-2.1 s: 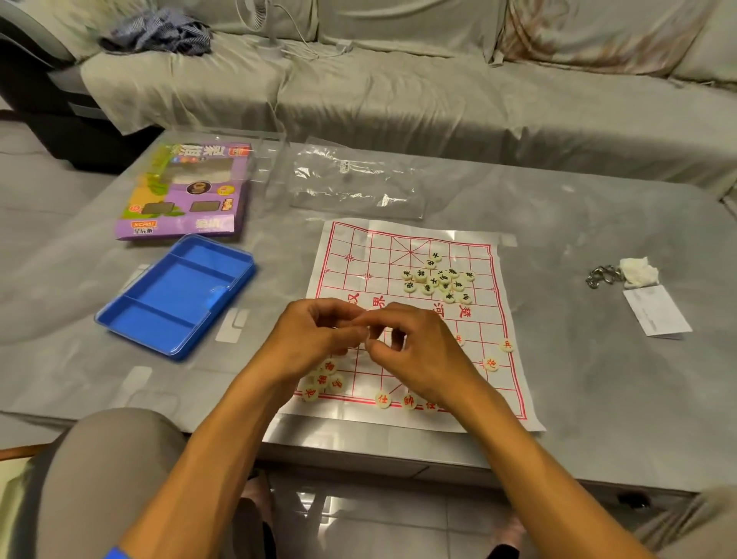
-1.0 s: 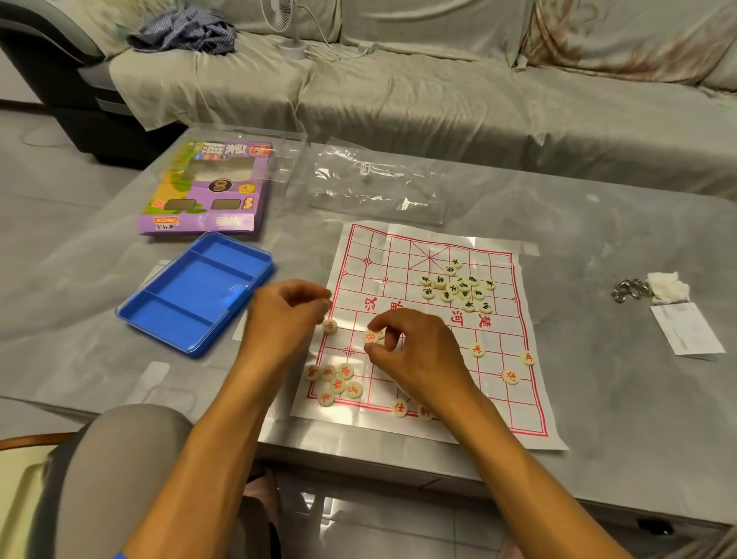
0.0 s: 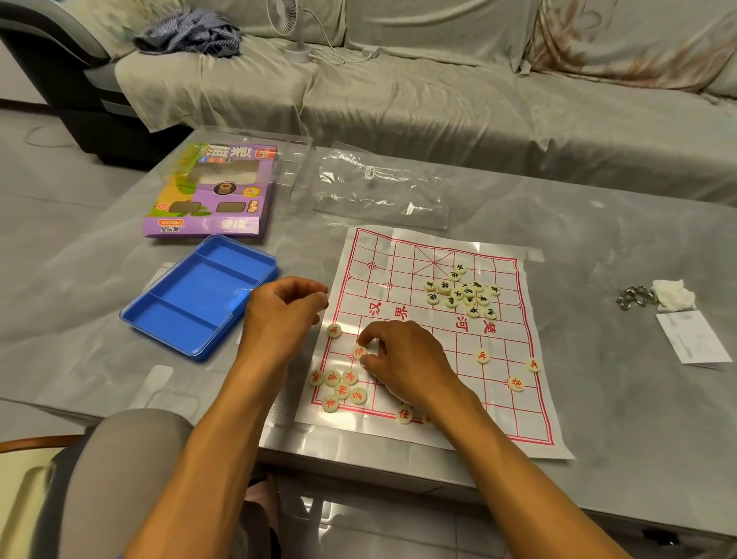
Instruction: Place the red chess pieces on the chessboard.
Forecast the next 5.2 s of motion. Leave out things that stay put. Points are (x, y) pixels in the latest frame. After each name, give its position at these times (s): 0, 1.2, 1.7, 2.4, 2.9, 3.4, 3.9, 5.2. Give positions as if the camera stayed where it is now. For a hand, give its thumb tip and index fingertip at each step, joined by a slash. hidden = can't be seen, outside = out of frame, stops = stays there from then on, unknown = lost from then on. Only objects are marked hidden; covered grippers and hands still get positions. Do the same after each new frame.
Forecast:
red chariot chess piece: (330, 403) (330, 403) (330, 403) (330, 403) (330, 403) (328, 402) (339, 387) hidden
left hand: (321, 288)/(326, 286) (340, 328)/(338, 311) (351, 324)/(350, 300) (344, 322)/(348, 303) (326, 372)/(324, 354) (347, 401)/(335, 379) (350, 392)/(340, 370) (328, 383)/(323, 364)
right hand: (358, 352)/(354, 336) (378, 334)/(381, 319) (528, 372)/(533, 356) (507, 384)/(509, 365) (439, 405)/(436, 389) (351, 392)/(357, 370) (341, 399)/(339, 366) (381, 376)/(376, 365)

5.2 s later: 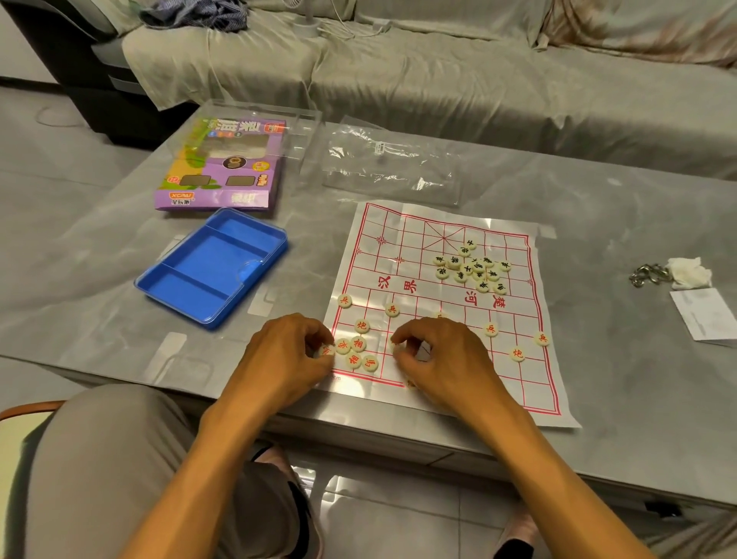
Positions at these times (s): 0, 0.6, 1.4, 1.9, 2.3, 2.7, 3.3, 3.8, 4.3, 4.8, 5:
red chariot chess piece: hidden (396, 343) (395, 348) (331, 369) (319, 369) stops
red chariot chess piece: (358, 343) (358, 343) (362, 343) (329, 322) (329, 322) (329, 322) (365, 317) (538, 391) (569, 416) (564, 414) (562, 413)
red horse chess piece: (328, 350) (326, 355) (313, 342) (304, 333) stops
red elephant chess piece: (343, 346) (343, 346) (347, 346) (326, 335) stops
left hand: (339, 351)/(334, 333) (340, 358)/(333, 336) (379, 360)/(368, 325) (291, 310)/(299, 295) (301, 318)/(304, 304) (332, 335)/(327, 307) (379, 323)/(370, 298) (478, 390)/(487, 368) (444, 360)/(447, 347) (373, 313)/(380, 301) (306, 315)/(311, 297)
right hand: (391, 345)/(386, 335) (391, 339)/(397, 327) (390, 346)/(388, 330) (323, 366)/(317, 351) (380, 325)/(374, 316) (376, 323)/(371, 317) (406, 331)/(399, 310) (528, 390)/(533, 376) (554, 415)/(564, 396) (549, 402)/(556, 385) (466, 385)/(468, 372)

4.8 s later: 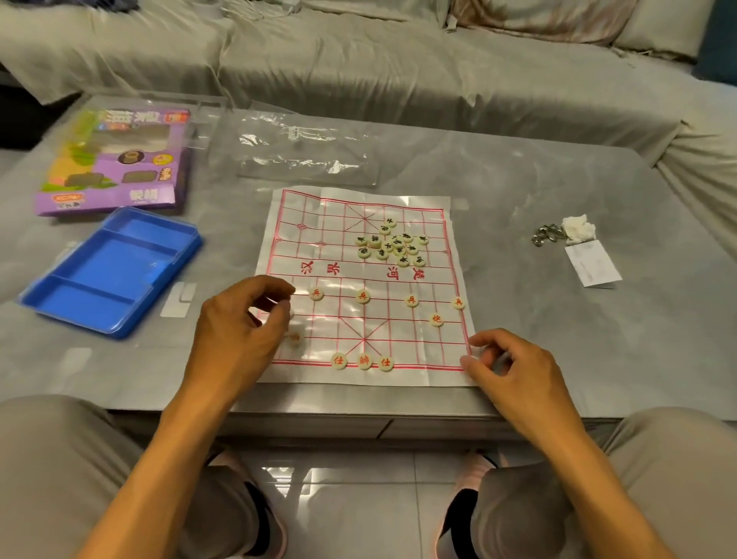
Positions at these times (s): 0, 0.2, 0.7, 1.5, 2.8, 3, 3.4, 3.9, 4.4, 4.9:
red horse chess piece: (214, 327) (214, 327) (213, 327) (218, 323) (250, 351) (270, 359) stops
red horse chess piece: (288, 338) (288, 338) (288, 338) (288, 337) (314, 335) (341, 341) (430, 371) (442, 361) stops
left hand: (279, 296)/(285, 283) (213, 308)/(217, 290) (221, 327)/(215, 310) (226, 320)/(216, 307) (259, 350)/(259, 332) (274, 358)/(280, 338) (276, 361)/(280, 343) (286, 363)/(286, 346) (240, 328)/(239, 306) (250, 319)/(245, 305)
right hand: (455, 355)/(460, 339) (378, 352)/(379, 339) (279, 336)/(279, 324) (287, 331)/(292, 315) (307, 335)/(314, 323) (334, 344)/(339, 332) (427, 377)/(431, 360) (436, 365)/(440, 345) (328, 338)/(324, 319) (285, 318)/(271, 293)

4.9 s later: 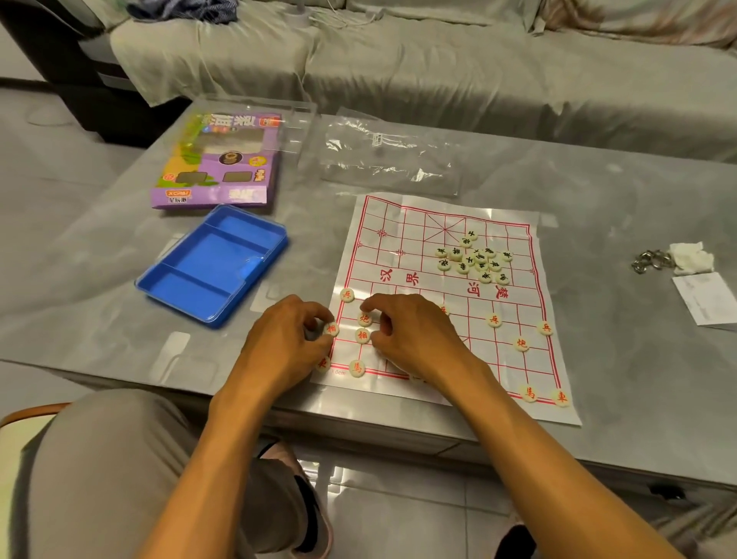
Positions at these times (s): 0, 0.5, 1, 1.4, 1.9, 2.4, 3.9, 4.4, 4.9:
red elephant chess piece: (332, 328) (328, 327) (380, 366) (386, 372) stops
red elephant chess piece: (363, 335) (363, 334) (512, 389) (505, 393) stops
left hand: (340, 324)/(334, 310) (340, 327)/(330, 310) (389, 368)/(388, 347) (397, 373)/(396, 356) (397, 376)/(395, 358) (391, 371)/(391, 345) (358, 367)/(361, 332) (349, 376)/(353, 348) (369, 374)/(368, 351)
right hand: (372, 327)/(359, 300) (360, 330)/(370, 319) (505, 392)/(518, 384) (501, 393)/(512, 386) (498, 390)/(508, 379) (498, 393)/(503, 371) (538, 398)/(542, 373) (537, 399)/(545, 375) (518, 393)/(526, 369)

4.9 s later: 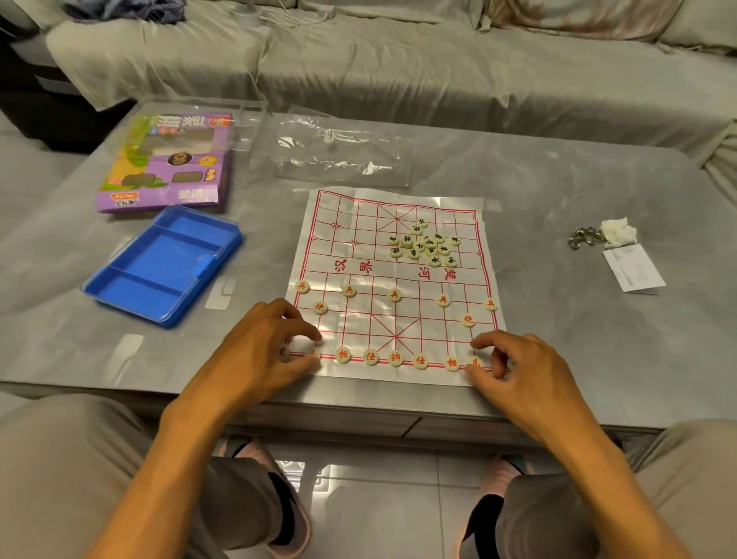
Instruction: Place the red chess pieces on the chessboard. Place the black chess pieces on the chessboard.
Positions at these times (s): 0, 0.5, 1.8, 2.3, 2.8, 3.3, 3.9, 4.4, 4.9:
black horse chess piece: (450, 260) (450, 260) (466, 259) (456, 210) stops
black chariot chess piece: (454, 241) (454, 241) (454, 241) (454, 241) (454, 241) (454, 241) (473, 209) stops
black advisor chess piece: (421, 222) (421, 222) (421, 222) (421, 222) (421, 222) (421, 222) (421, 222) (424, 222) (381, 213)
left hand: (323, 357)/(322, 336) (364, 273)/(365, 259) (415, 235)/(417, 234) (402, 236)/(413, 231) (401, 235)/(412, 231) (403, 234)/(410, 229) (404, 227)/(412, 224) (423, 222)/(424, 215) (384, 214)/(378, 207)
right hand: (464, 363)/(471, 341) (464, 284)/(467, 264) (459, 261)/(463, 251) (452, 212)/(451, 204) (452, 213)/(450, 201) (456, 221)/(461, 211) (474, 209)/(473, 200) (443, 228)/(440, 219) (442, 228)/(440, 226)

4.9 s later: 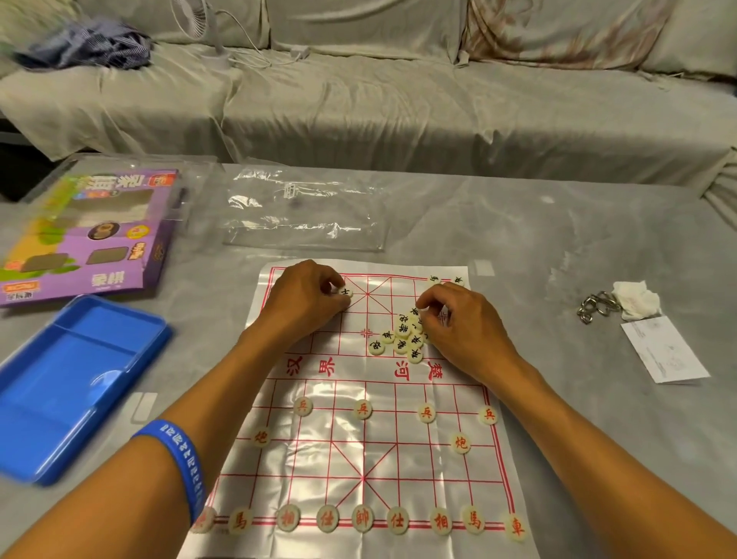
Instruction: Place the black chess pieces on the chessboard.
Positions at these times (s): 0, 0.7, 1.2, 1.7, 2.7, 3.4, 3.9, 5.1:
black advisor chess piece: (346, 293) (343, 277) stops
black advisor chess piece: hidden hidden hidden hidden (409, 334) (415, 303) (387, 280) (388, 277)
black cannon chess piece: (377, 346) (377, 346) (377, 346) (366, 340) hidden (360, 333) stops
left hand: (350, 293)/(343, 281) (346, 278)/(341, 266) (376, 341)/(390, 319) (376, 346)/(378, 327) (373, 327)/(384, 307) (351, 286)/(344, 267) (348, 280)/(342, 267) (284, 299)/(295, 290)
right hand: (421, 308)/(419, 305) (424, 306)/(421, 302) (426, 324)/(420, 316) (424, 320)/(418, 309) (408, 334)/(404, 321) (406, 304)/(413, 294) (382, 278)/(386, 267) (405, 322)/(390, 309)

